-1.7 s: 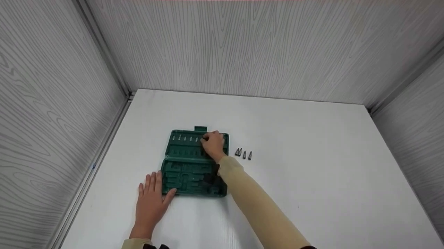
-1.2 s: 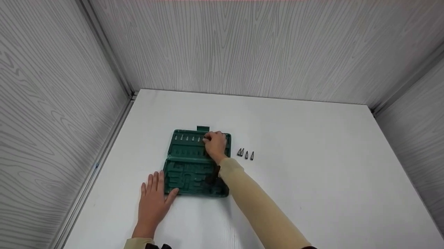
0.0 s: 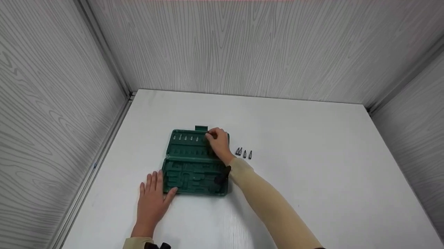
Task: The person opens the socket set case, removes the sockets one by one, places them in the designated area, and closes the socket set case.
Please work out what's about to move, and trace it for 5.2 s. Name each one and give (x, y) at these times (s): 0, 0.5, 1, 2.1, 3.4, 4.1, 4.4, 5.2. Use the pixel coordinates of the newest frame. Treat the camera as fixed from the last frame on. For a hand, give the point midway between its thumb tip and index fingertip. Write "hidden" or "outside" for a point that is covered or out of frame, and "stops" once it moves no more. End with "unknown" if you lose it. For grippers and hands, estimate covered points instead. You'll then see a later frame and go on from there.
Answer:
small silver bit socket: (207, 134) (215, 136) (233, 143) (257, 155) stops
right hand: (204, 130) (212, 133) (230, 139) (255, 152) (224, 139) (200, 134) (196, 133) (195, 133)

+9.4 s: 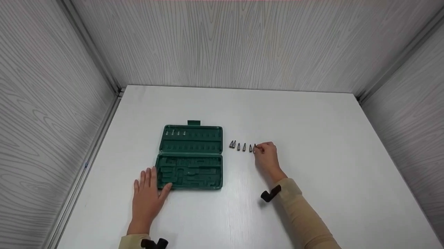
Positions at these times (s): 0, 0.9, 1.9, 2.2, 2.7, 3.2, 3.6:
right hand: (252, 146) (231, 145) (185, 139) (181, 135) (182, 130) stops

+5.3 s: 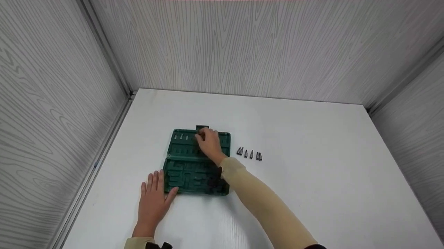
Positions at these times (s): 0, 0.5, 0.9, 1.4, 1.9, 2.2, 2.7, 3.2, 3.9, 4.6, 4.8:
small silver bit socket: (196, 134) (205, 141) (215, 142) (228, 146) (245, 149) (256, 152) (267, 156) stops
right hand: (194, 131) (202, 137) (211, 139) (224, 143) (241, 147) (253, 149) (263, 153) (262, 154) (263, 147) (236, 145) (226, 145)

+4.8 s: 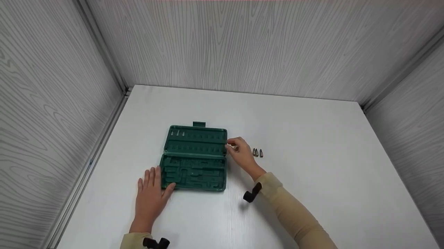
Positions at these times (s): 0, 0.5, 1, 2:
right hand: (223, 141) (200, 137) (188, 133) (181, 129)

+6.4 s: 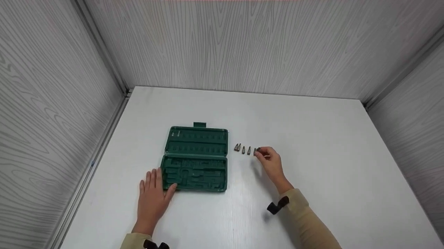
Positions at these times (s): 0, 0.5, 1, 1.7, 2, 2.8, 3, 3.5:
small silver bit socket: (257, 150) (269, 154) stops
right hand: (253, 148) (265, 151) (265, 152) (263, 150) (255, 150) (222, 147) (212, 146) (188, 142)

